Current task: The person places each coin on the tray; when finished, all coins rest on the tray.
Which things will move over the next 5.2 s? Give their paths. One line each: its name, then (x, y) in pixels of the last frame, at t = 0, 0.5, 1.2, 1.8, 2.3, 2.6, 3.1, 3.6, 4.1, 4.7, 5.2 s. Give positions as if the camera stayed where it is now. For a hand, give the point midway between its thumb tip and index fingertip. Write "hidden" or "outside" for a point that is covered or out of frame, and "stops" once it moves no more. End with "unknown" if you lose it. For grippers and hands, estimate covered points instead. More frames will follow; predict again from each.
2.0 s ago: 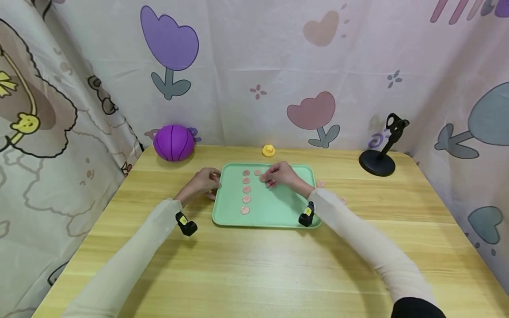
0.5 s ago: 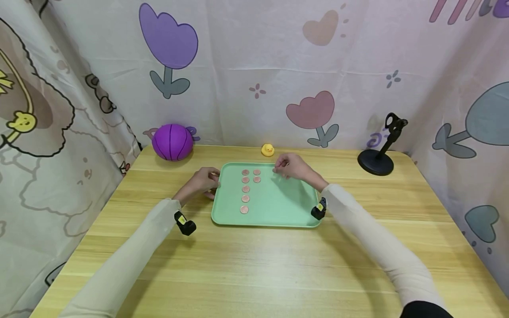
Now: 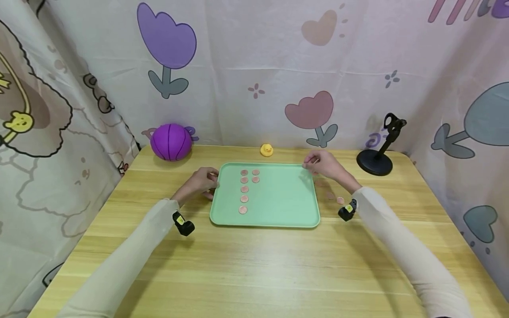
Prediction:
pink coin: (318, 183) (318, 183) (322, 179) (303, 170) (277, 181) (262, 185) (255, 188) stops
right hand: (301, 165) (317, 179) (317, 180) (299, 171) (273, 182) (259, 186) (252, 190) (254, 187) (267, 170) (302, 172) (326, 186)

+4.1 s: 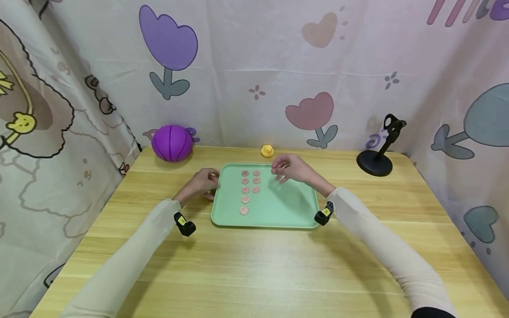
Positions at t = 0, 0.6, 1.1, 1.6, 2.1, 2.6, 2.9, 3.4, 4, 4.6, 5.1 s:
pink coin: (330, 196) (330, 196) (330, 196) (331, 190) (327, 181) (311, 179) (300, 177) (279, 188) (259, 197) (256, 200) (261, 197)
right hand: (268, 171) (303, 173) (327, 186) (326, 190) (324, 181) (310, 178) (298, 177) (275, 187) (256, 197) (254, 199) (268, 187)

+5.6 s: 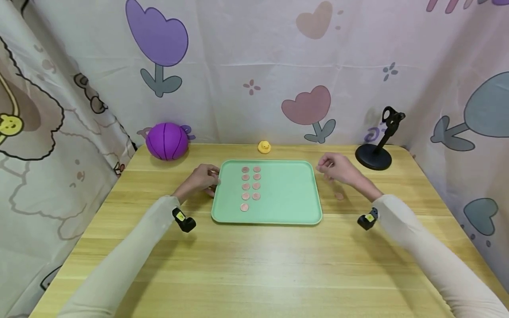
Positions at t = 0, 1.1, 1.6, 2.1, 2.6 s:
pink coin: (339, 195) (341, 193) (317, 180) (270, 196) (260, 204)
right hand: (315, 169) (336, 192) (314, 181) (267, 196) (257, 204)

